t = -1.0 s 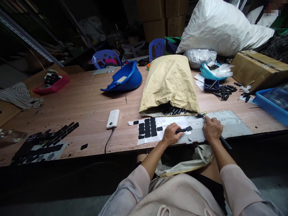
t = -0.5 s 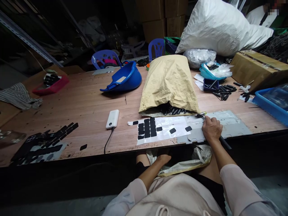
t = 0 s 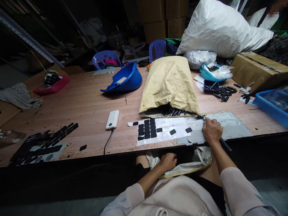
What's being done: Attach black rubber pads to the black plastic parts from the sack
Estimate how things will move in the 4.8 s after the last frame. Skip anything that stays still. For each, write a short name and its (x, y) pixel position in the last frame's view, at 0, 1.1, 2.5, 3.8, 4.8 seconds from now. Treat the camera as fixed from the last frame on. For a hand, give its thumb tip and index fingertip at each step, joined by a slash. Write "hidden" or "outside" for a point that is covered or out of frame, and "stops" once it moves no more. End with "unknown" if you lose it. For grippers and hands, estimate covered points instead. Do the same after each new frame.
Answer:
small hammer: (213, 132) (212, 132) (213, 132) (198, 144) (214, 134)
black plastic part: hidden (178, 122) (179, 131) (179, 131) (182, 131)
left hand: (176, 161)/(179, 160) (176, 125)/(175, 124) (178, 133)/(179, 129) (179, 133)/(180, 131) (179, 132)/(180, 134)
right hand: (205, 122)/(206, 119) (205, 122)/(205, 119) (205, 122)/(205, 119) (193, 136)/(190, 129) (206, 124)/(206, 121)

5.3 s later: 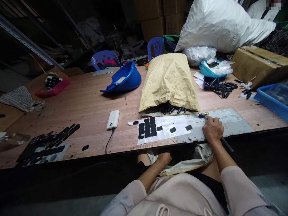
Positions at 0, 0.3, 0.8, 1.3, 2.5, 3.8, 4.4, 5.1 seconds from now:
small hammer: (215, 131) (214, 131) (214, 132) (214, 132) (194, 142) (219, 133) (217, 131) (216, 131)
black plastic part: hidden hidden hidden (179, 113) (177, 128) (180, 129) (182, 127) hidden
right hand: (207, 121)/(207, 118) (207, 121)/(207, 117) (207, 121)/(207, 118) (207, 121)/(207, 118) (187, 133)/(184, 129) (210, 121)/(209, 118) stops

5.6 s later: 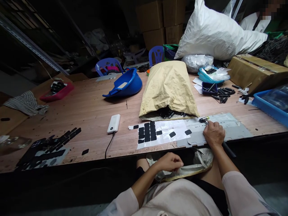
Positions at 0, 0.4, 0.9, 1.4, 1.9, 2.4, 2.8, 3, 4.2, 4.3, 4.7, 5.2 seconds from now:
small hammer: (216, 136) (215, 136) (216, 136) (214, 134) (194, 146) (196, 145) (211, 139) (219, 138) (213, 133) stops
black plastic part: hidden (171, 115) (174, 119) (179, 133) (177, 133) (178, 133) (179, 133) (179, 134) hidden hidden hidden hidden
left hand: (183, 163)/(182, 165) (172, 116)/(172, 115) (174, 122)/(173, 121) (178, 135)/(178, 132) stops
right hand: (208, 125)/(208, 122) (207, 125)/(208, 122) (207, 125)/(208, 122) (208, 126)/(207, 123) (187, 138)/(183, 132) (190, 137)/(186, 130) (203, 130)/(201, 124) (207, 127)/(204, 123) (204, 123)/(205, 119) stops

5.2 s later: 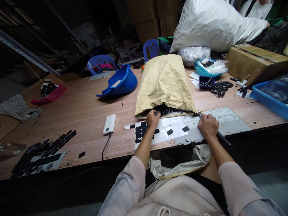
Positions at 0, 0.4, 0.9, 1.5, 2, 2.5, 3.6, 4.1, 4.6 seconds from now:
small hammer: (211, 127) (211, 127) (213, 127) (196, 140) (196, 142) (195, 142) (215, 133) (212, 128) (211, 128)
black plastic part: (157, 113) (178, 127) stops
left hand: (159, 114)/(158, 114) (178, 130)/(177, 128) stops
right hand: (201, 119)/(202, 115) (202, 118)/(202, 115) (204, 119)/(205, 117) (190, 133)/(186, 127) (188, 135)/(183, 127) (187, 136)/(181, 128) (205, 124)/(203, 120) (202, 120)/(201, 116) (202, 121)/(201, 116)

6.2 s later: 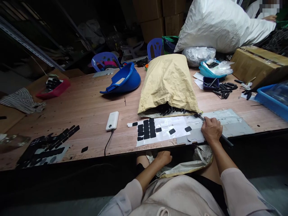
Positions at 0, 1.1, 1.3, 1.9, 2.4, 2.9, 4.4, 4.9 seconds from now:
small hammer: (213, 130) (213, 129) (212, 130) (195, 139) (197, 143) (202, 138) (213, 130) (214, 130)
left hand: (175, 160)/(174, 158) (174, 130)/(174, 128) (178, 130)/(178, 128) (179, 130)/(178, 127) (179, 130)/(178, 128) (179, 130)/(178, 128) (175, 157)/(174, 155) (179, 164)/(180, 161)
right hand: (204, 122)/(204, 118) (204, 121)/(204, 118) (204, 121)/(204, 118) (190, 131)/(187, 126) (188, 134)/(183, 127) (196, 131)/(192, 124) (204, 121)/(204, 119) (204, 122)/(205, 119)

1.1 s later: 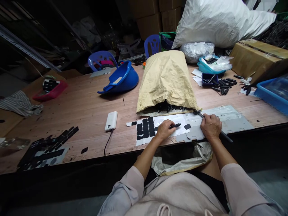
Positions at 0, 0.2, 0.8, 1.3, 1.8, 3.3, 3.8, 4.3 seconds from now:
small hammer: (212, 126) (212, 126) (195, 136) (197, 140) (201, 136) (213, 127) stops
left hand: (174, 128)/(174, 126) (178, 128)/(178, 126) (179, 128)/(178, 125) (179, 128)/(178, 126) (178, 128)/(178, 126) (175, 155)/(175, 153) (179, 162)/(180, 159) (164, 111)/(163, 108)
right hand: (204, 118)/(204, 115) (204, 119)/(204, 115) (189, 128)/(186, 124) (188, 132)/(183, 125) (195, 128)/(191, 121) (204, 118)/(204, 116) stops

